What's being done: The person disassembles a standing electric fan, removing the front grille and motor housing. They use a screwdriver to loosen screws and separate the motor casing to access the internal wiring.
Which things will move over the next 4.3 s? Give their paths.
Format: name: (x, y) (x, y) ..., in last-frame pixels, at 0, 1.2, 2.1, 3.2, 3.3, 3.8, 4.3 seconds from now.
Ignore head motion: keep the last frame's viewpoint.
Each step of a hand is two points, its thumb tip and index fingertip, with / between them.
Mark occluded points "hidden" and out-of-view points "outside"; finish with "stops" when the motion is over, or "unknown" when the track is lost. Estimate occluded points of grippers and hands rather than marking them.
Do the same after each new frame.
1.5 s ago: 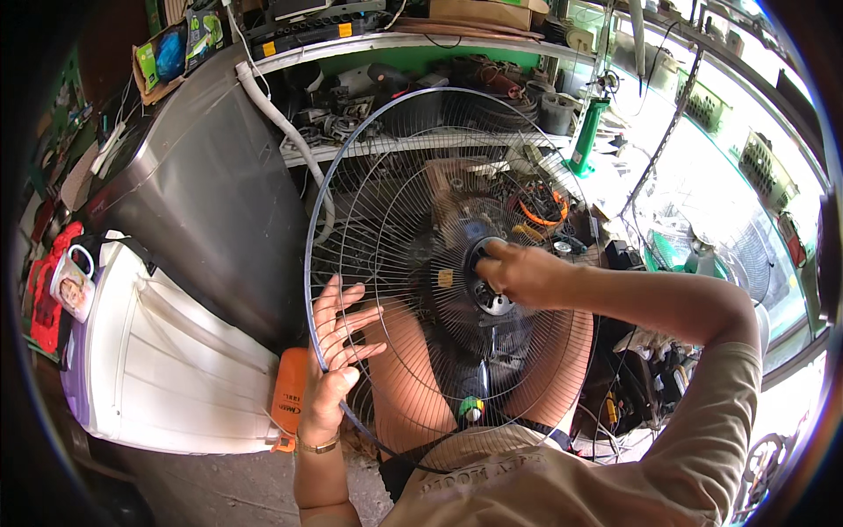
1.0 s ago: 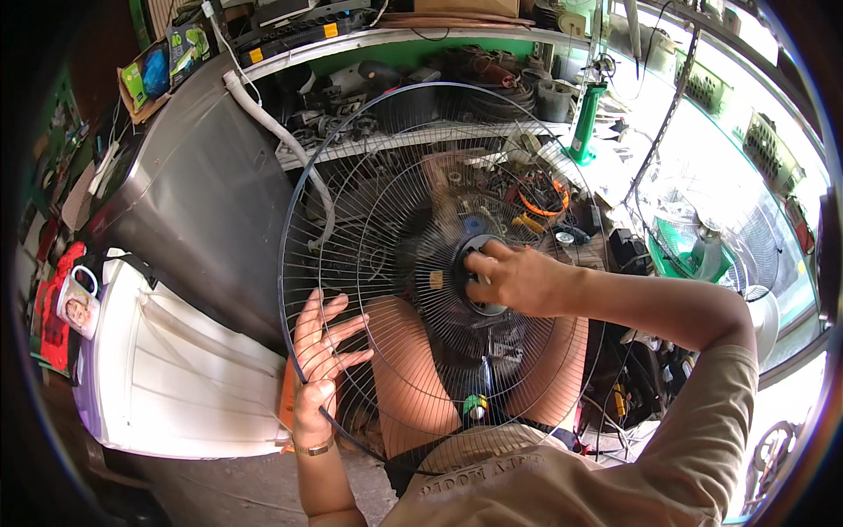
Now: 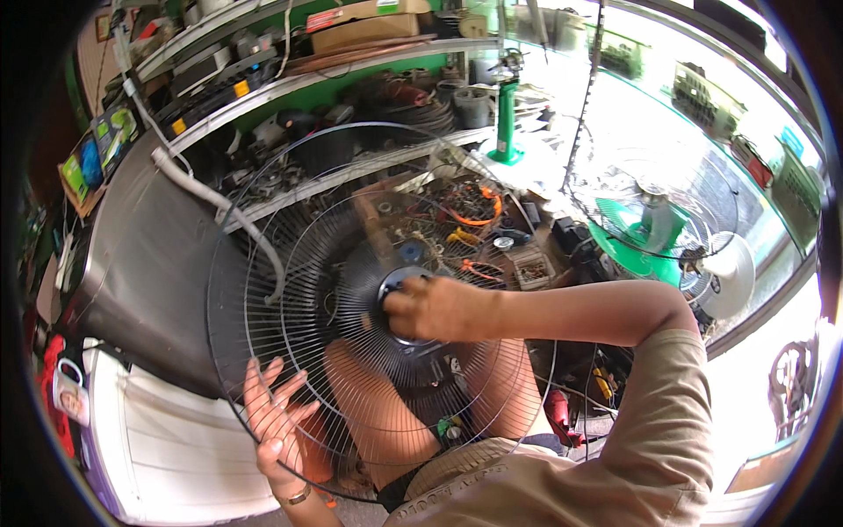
black wire fan grille: (389, 306) (371, 305) (375, 307) (431, 175) (435, 178) (430, 190) (437, 195)
white plastic lock nut: hidden (414, 306) (389, 302) hidden hidden hidden (469, 195)
left hand: (279, 440)/(253, 359) (277, 450)/(253, 367) (275, 464)/(250, 389) (339, 185)/(347, 185) (351, 192)/(355, 190) (353, 216)/(345, 212) (374, 299)/(381, 311)
right hand: (417, 341)/(391, 309) (414, 347)/(392, 317) (420, 347)/(400, 348) (472, 186)/(464, 176) (471, 201)/(465, 190) (470, 208)/(458, 194) (461, 303)/(446, 267)

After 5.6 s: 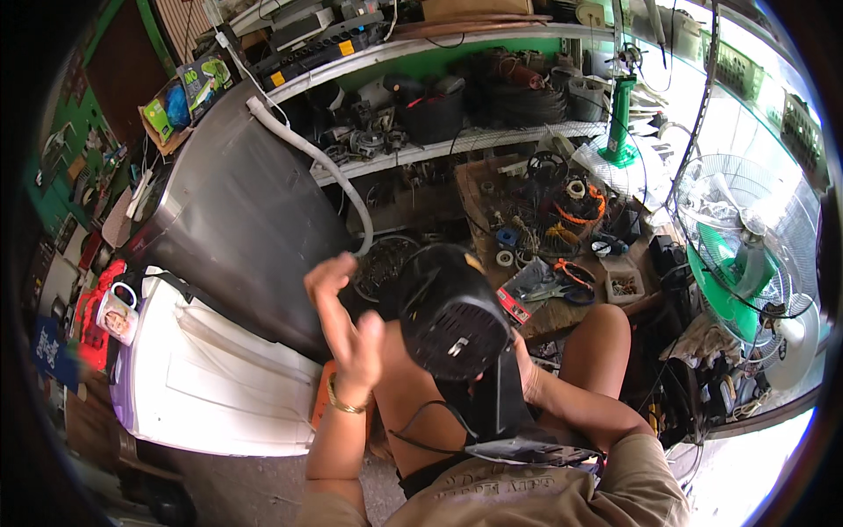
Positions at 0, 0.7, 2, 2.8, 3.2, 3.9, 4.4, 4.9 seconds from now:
black fan motor with base: (452, 316) (413, 368) (394, 390) (417, 360) (494, 337) (513, 313) (514, 308) (519, 304)
small plastic screw box: (624, 283) (624, 283) (624, 283) (624, 283) (624, 283) (624, 283) (634, 272) (580, 311)
left hand: (381, 314)/(348, 254) (360, 332)/(377, 313) (343, 372)/(355, 340) (379, 371)/(363, 330) (480, 343)/(447, 325) (492, 298)/(468, 291) (501, 303)/(468, 286) (583, 341)/(559, 306)
right hand: (503, 324)/(467, 339) (473, 363)/(462, 364) (532, 467)/(551, 408) (507, 404)/(520, 349) (557, 345)/(570, 300) (605, 278)/(608, 271) (644, 262)/(642, 258) (607, 299)/(603, 266)

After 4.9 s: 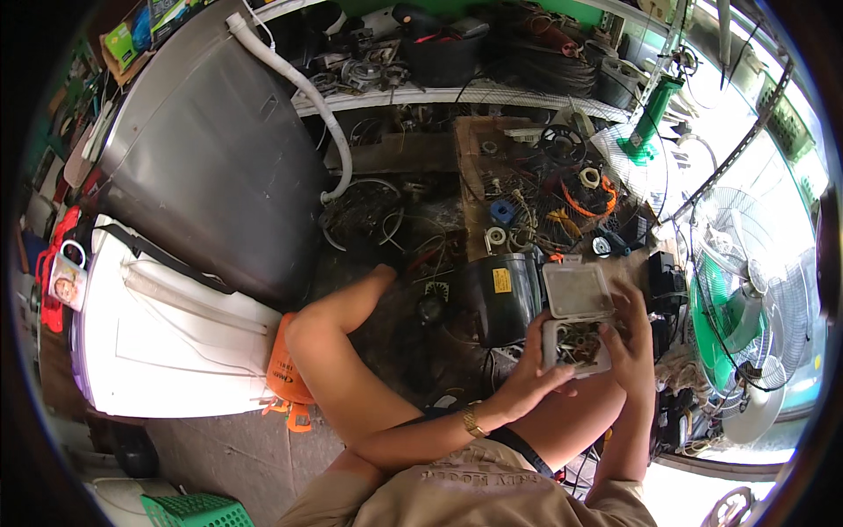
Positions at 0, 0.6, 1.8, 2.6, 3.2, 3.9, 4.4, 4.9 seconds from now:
small plastic screw box: (578, 336) (474, 344) (467, 129) (496, 138) stops
blue-handled screwdriver: hidden hidden hidden hidden hidden (386, 296) (407, 330) (506, 376)
thin white wire: hidden hidden hidden hidden hidden (431, 332) (424, 357) (421, 353)
left hand: (572, 366)/(551, 312) (446, 351)/(464, 315) (479, 133)/(456, 128) (410, 284)/(408, 274) (403, 302)/(396, 304) (350, 340)/(349, 359) (362, 369)/(365, 377) (399, 334)/(429, 325)
right hand: (608, 325)/(613, 285) (503, 375)/(495, 343) (480, 191)/(485, 173) (505, 239)/(512, 237) (603, 227)/(636, 198) (646, 275)/(674, 269) (516, 309)/(507, 260) (544, 396)/(549, 367)

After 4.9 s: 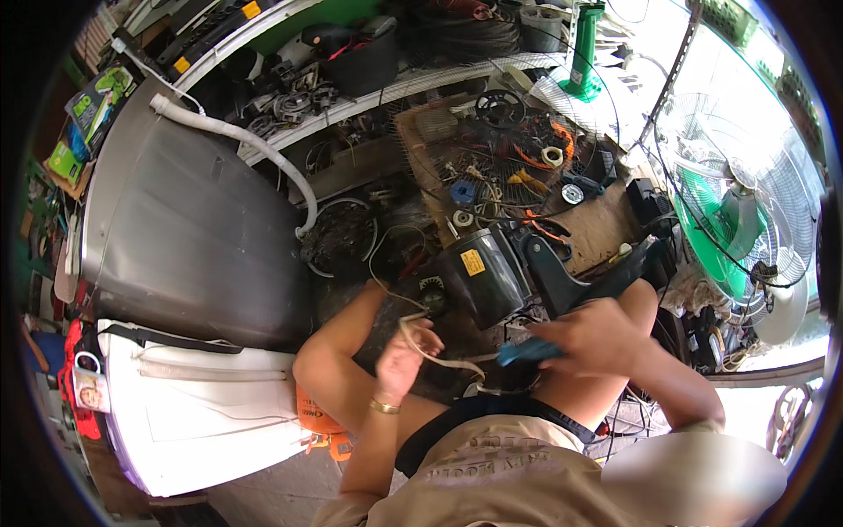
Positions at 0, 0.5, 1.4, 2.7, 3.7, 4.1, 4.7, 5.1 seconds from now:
blue-handled screwdriver: (508, 354) (563, 310) (547, 307) (547, 299) (559, 296) (554, 300) (545, 228) (563, 282)
left hand: (397, 342)/(424, 324) (475, 262)/(458, 229) (498, 255)/(486, 232) (493, 271)/(490, 235) (496, 256)/(488, 239) (497, 262)/(491, 239) (498, 269)/(495, 226) (462, 286)/(451, 257)
right hand: (553, 363)/(549, 333) (590, 339)/(589, 310) (567, 328)/(560, 311) (561, 313)/(557, 302) (577, 319)/(568, 287) (568, 325)/(559, 296) (566, 242)/(564, 229) (587, 309)/(570, 275)

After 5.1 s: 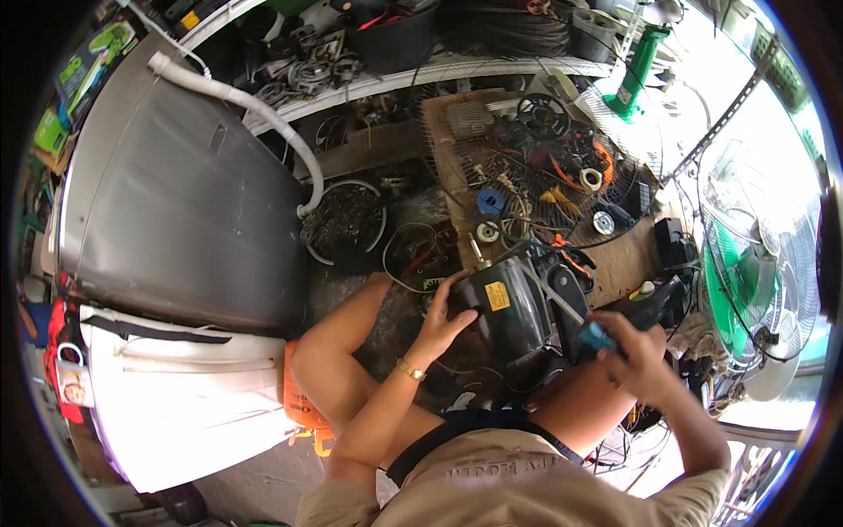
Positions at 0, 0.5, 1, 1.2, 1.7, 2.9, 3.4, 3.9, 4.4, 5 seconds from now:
black fan motor with base: (506, 310) (505, 306) (505, 303) (503, 300) (496, 295) (464, 291) (502, 272) (519, 272) stops
blue-handled screwdriver: (585, 324) (546, 347) (540, 308) (550, 307) (576, 274) (510, 358) (556, 299) (596, 316) (575, 336) (574, 309)
left hand: (475, 309)/(466, 274) (490, 309)/(485, 262) (495, 318)/(439, 259) (492, 321)/(435, 281) (451, 283)/(461, 274) (418, 325)/(427, 287) (462, 288)/(454, 262) (484, 292)/(454, 265) (503, 294)/(493, 255) (496, 293)/(481, 257)
right hand: (604, 356)/(593, 318) (560, 375)/(555, 348) (550, 328)/(538, 291) (556, 326)/(542, 302) (564, 312)/(588, 281) (491, 336)/(484, 321) (531, 319)/(529, 306) (585, 345)/(597, 319) (585, 358)/(588, 332) (588, 329)/(591, 302)

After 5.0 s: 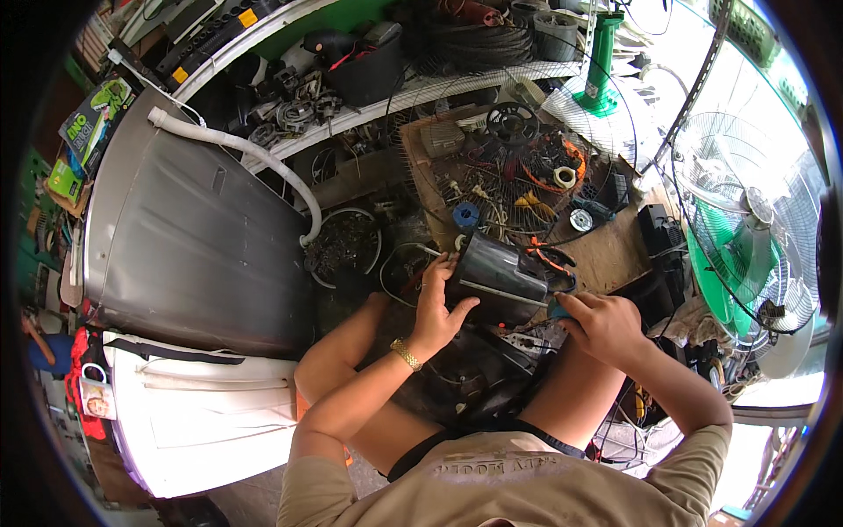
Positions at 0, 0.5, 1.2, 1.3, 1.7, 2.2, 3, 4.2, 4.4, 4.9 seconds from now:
black fan motor with base: (497, 281) (453, 284) (488, 284) (486, 283) (488, 279) (493, 281) (480, 286) (404, 426) stops
blue-handled screwdriver: (551, 307) (553, 288) (555, 264) (552, 264) (549, 232) (539, 192) (559, 191) stops
left hand: (477, 299)/(458, 266) (475, 296)/(448, 260) (472, 261)/(456, 234) (469, 262)/(454, 234) (472, 267)/(452, 234) (464, 268)/(455, 236) (439, 280)/(440, 242) (355, 420)/(348, 403) (365, 420)/(359, 409) (362, 425)/(357, 410)
right hand: (567, 326)/(567, 299) (522, 299)/(516, 271) (566, 271)/(562, 264) (562, 270)/(559, 261) (557, 240)/(558, 231) (551, 196)/(553, 183) (496, 326)/(516, 253) (446, 462)/(432, 443) (492, 328)/(487, 298) (578, 210)/(580, 195)

